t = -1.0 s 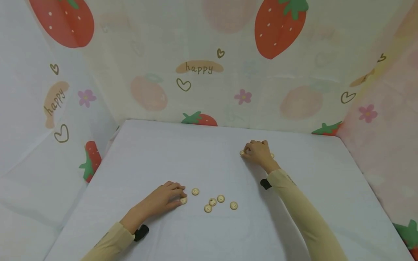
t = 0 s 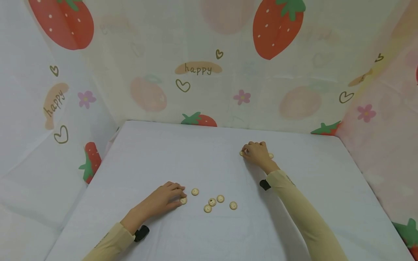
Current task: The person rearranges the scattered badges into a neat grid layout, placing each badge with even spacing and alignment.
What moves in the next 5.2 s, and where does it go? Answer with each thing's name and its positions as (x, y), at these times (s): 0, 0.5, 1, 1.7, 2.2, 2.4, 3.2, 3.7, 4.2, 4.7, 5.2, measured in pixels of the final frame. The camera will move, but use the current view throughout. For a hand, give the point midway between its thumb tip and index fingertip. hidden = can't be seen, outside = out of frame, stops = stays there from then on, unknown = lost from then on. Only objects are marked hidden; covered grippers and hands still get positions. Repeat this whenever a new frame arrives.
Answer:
right hand: (238, 151) (238, 152) (238, 152) (237, 151) (238, 151) (238, 151) (238, 151) (240, 154) (241, 157) (239, 165) (239, 172)

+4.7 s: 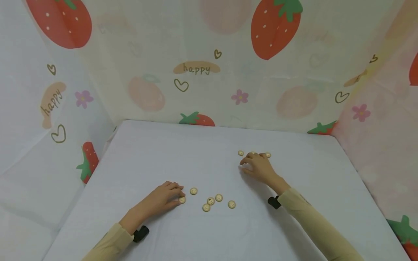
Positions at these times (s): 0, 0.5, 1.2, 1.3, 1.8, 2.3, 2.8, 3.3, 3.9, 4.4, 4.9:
round gold badge: (231, 204) (231, 204) (231, 204) (231, 204) (231, 204) (231, 204) (232, 206) (231, 206) (235, 200) (238, 190) (241, 183)
right hand: (237, 164) (237, 171) (238, 182) (237, 183) (234, 190) (228, 198) (228, 200) (227, 201) (232, 195) (235, 186) (237, 179)

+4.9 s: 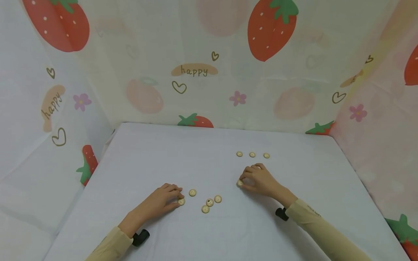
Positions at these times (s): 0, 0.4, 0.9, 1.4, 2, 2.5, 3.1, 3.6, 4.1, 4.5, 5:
round gold badge: (240, 183) (240, 179) (241, 173) (242, 169) (241, 166) (240, 164) stops
right hand: (236, 180) (237, 176) (237, 170) (238, 166) (237, 163) (236, 161) (236, 161) (236, 161) (236, 159) (235, 163) (231, 169)

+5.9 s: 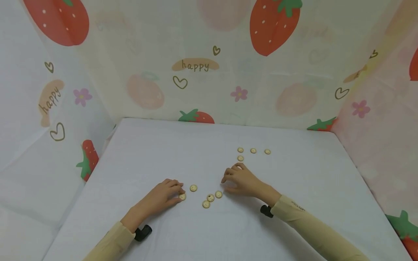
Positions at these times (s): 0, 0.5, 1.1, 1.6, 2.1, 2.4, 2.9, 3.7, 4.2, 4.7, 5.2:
round gold badge: (219, 194) (219, 195) (219, 195) (219, 195) (222, 194) (225, 191) (233, 185) (245, 175) (252, 171) (255, 167) (256, 164)
right hand: (220, 183) (216, 189) (215, 191) (216, 191) (218, 189) (222, 187) (229, 181) (240, 172) (246, 168) (250, 165) (251, 161)

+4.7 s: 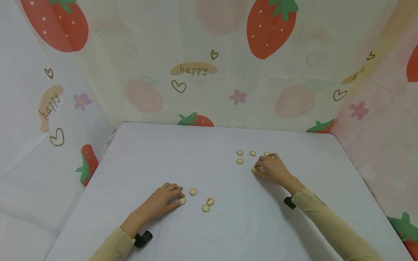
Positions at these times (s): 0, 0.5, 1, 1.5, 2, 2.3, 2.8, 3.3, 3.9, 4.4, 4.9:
right hand: (249, 167) (250, 164) (249, 162) (249, 160) (249, 161) (249, 160) (246, 159) (238, 164) (227, 175) (218, 184) (212, 192)

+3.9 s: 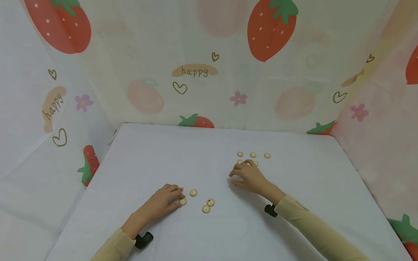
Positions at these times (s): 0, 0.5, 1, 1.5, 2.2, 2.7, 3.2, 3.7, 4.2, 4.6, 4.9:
round gold badge with dark spot: (210, 202) (210, 202) (210, 202) (210, 202) (211, 204) (211, 204) (213, 202) (217, 199) (223, 196) (228, 194) (233, 192)
right hand: (227, 175) (218, 185) (212, 193) (209, 198) (208, 198) (208, 199) (210, 197) (215, 193) (221, 191) (225, 189) (230, 187)

